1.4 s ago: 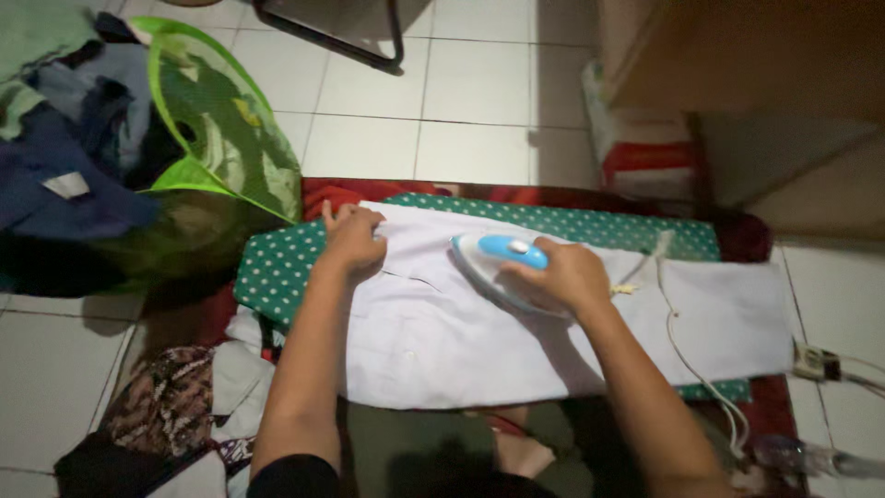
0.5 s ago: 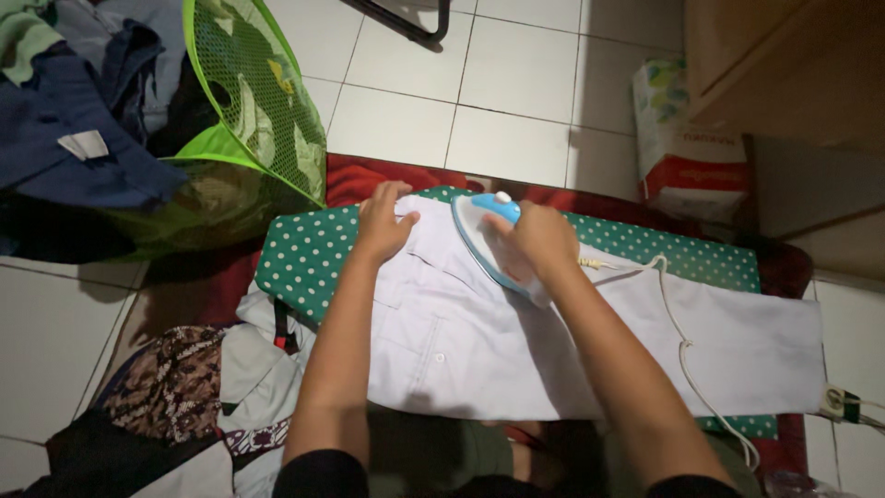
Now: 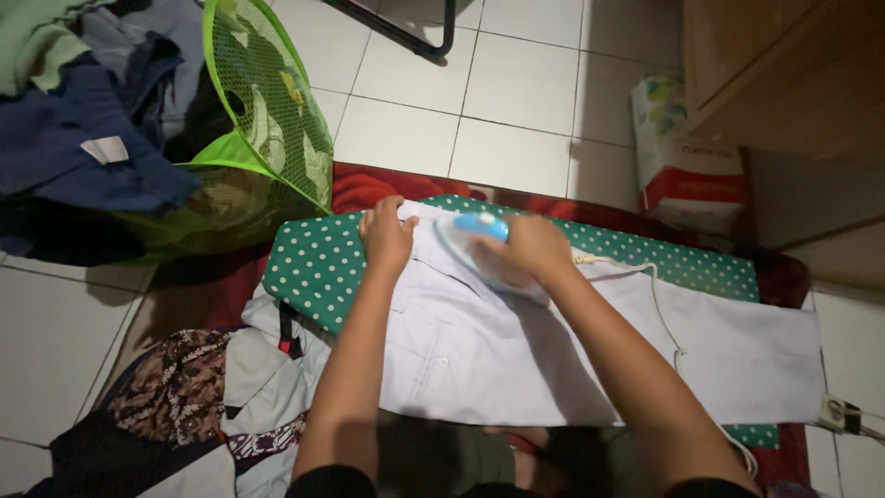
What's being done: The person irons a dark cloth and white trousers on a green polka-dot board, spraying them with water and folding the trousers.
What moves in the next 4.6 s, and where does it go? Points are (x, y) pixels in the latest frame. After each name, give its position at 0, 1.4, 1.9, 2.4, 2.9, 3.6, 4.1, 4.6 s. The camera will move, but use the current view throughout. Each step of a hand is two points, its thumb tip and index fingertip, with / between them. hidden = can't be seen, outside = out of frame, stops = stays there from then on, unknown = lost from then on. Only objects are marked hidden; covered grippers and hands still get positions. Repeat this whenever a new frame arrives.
blue and white iron: (487, 249) (562, 284) (588, 287) (613, 286) (593, 285) (582, 265) (471, 271) (471, 291)
left hand: (416, 220)/(400, 200) (413, 223)/(421, 221) (414, 224)/(422, 224) (412, 227)/(422, 224) (413, 221)/(422, 220) (410, 212)/(414, 208) (404, 209)/(404, 205) (405, 209)/(404, 205)
right hand: (476, 243)/(503, 233) (555, 266)/(589, 270) (584, 271)/(624, 277) (610, 273)/(644, 283) (587, 278)/(612, 266) (577, 251)/(608, 263) (459, 271)/(494, 259) (467, 298)/(495, 277)

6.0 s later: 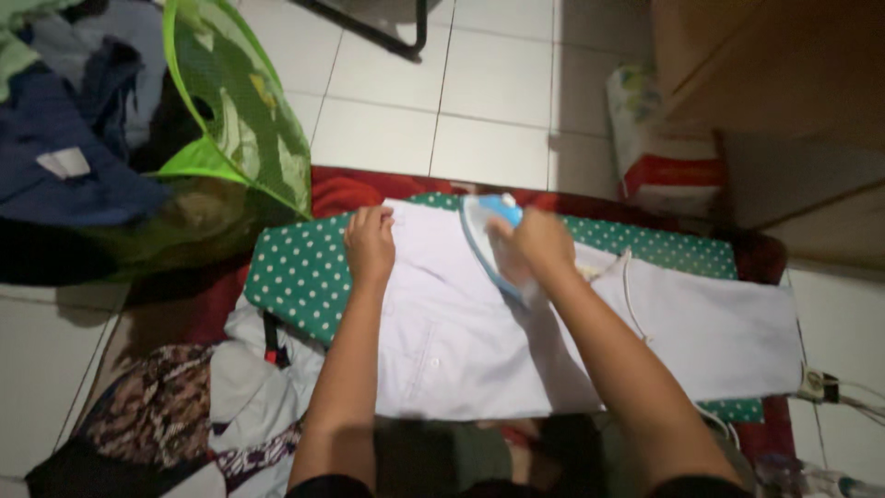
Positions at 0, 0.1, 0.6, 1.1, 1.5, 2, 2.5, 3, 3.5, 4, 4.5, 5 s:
blue and white iron: (498, 241) (512, 259) (569, 285) (609, 294) (669, 289) (575, 318) (566, 292) (566, 290) (532, 266) (454, 242) (521, 248) (468, 324)
white trousers: (550, 324) (551, 323) (550, 329) (547, 328) (544, 329) (512, 319) (503, 312) (500, 308) (498, 307) (501, 307) (498, 299) (499, 296)
left hand: (392, 218)/(389, 212) (390, 218)/(388, 212) (388, 221)/(387, 214) (387, 223)/(386, 216) (393, 260)/(362, 260) (335, 246)/(315, 237) (318, 242)/(310, 239) (317, 239)/(311, 239) (314, 240)/(307, 241) (311, 236)/(305, 236) (316, 235)/(307, 237) (317, 234)/(295, 226)
right hand: (489, 226)/(525, 227) (506, 246)/(542, 247) (564, 269)/(600, 273) (603, 278)/(637, 296) (667, 280)/(699, 291) (565, 318)/(596, 303) (559, 281)/(588, 283) (559, 277)/(587, 283) (530, 253)/(552, 250) (446, 230)/(478, 222) (513, 233)/(548, 243) (462, 321)/(492, 297)

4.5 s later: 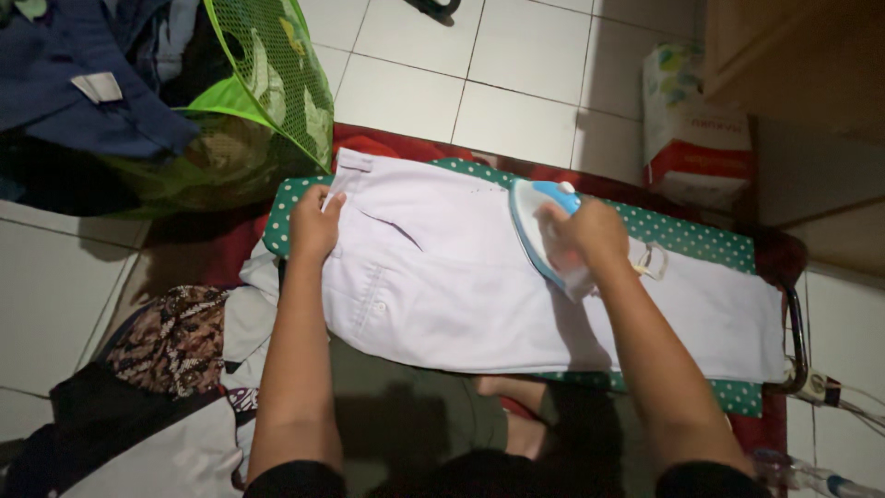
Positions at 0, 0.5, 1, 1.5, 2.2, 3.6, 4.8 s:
blue and white iron: (549, 230) (490, 300) (465, 269) (436, 267) (448, 278) (469, 338) (450, 359)
left hand: (343, 197)/(333, 198) (345, 195)/(324, 186) (339, 217)/(317, 196) (338, 215)/(315, 195) (338, 215)/(316, 195) (336, 253)/(305, 245) (321, 250)/(302, 249)
right hand: (543, 214)/(576, 227) (485, 296)/(516, 276) (460, 268)/(494, 259) (427, 271)/(461, 259) (438, 278)/(471, 266) (462, 346)/(495, 321) (454, 377)/(483, 345)

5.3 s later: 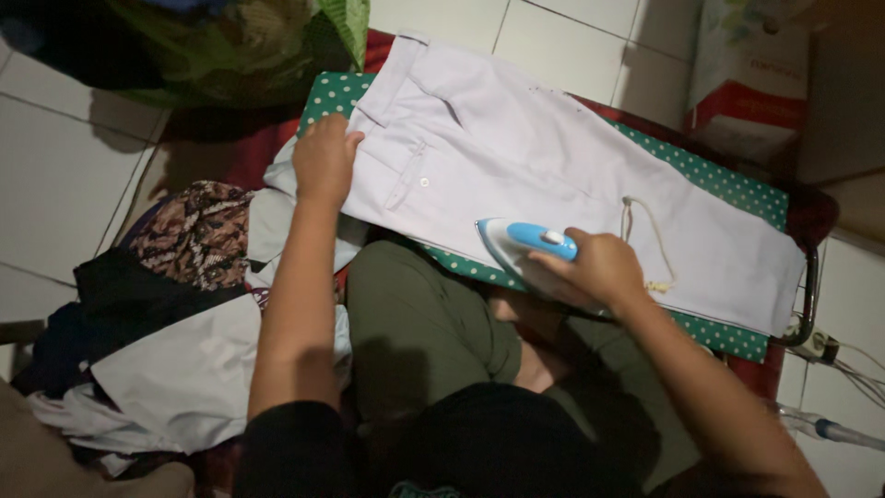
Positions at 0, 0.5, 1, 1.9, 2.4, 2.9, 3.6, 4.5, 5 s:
blue and white iron: (536, 256) (432, 224) (421, 225) (592, 246) (603, 253) (603, 168) (642, 187) (628, 285) (605, 276)
left hand: (363, 137)/(344, 134) (353, 174)/(349, 168) (342, 174)/(326, 166) (334, 171)/(304, 164) (465, 200)/(447, 133) (471, 199)/(451, 133) (471, 198)/(451, 131) (466, 201)/(446, 131) (463, 204)/(448, 134)
right hand: (531, 261)/(563, 253) (430, 233)/(468, 220) (417, 230)/(453, 214) (584, 238)/(621, 243) (595, 239)/(627, 250) (609, 144)/(636, 154) (651, 164)/(673, 183) (631, 295)/(656, 278) (608, 288)/(629, 276)

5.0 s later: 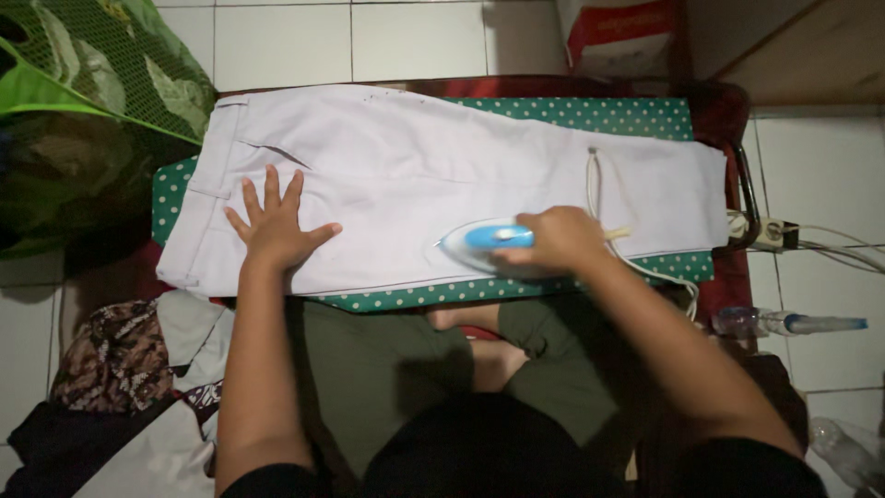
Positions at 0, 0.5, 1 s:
blue and white iron: (498, 248) (574, 212) (534, 223)
white trousers: (431, 194) (436, 191) (444, 208)
left hand: (341, 235)/(298, 174) (401, 292)/(398, 279) (409, 331)/(414, 321)
right hand: (501, 259)/(523, 237) (579, 207)/(597, 187) (540, 219)/(566, 200)

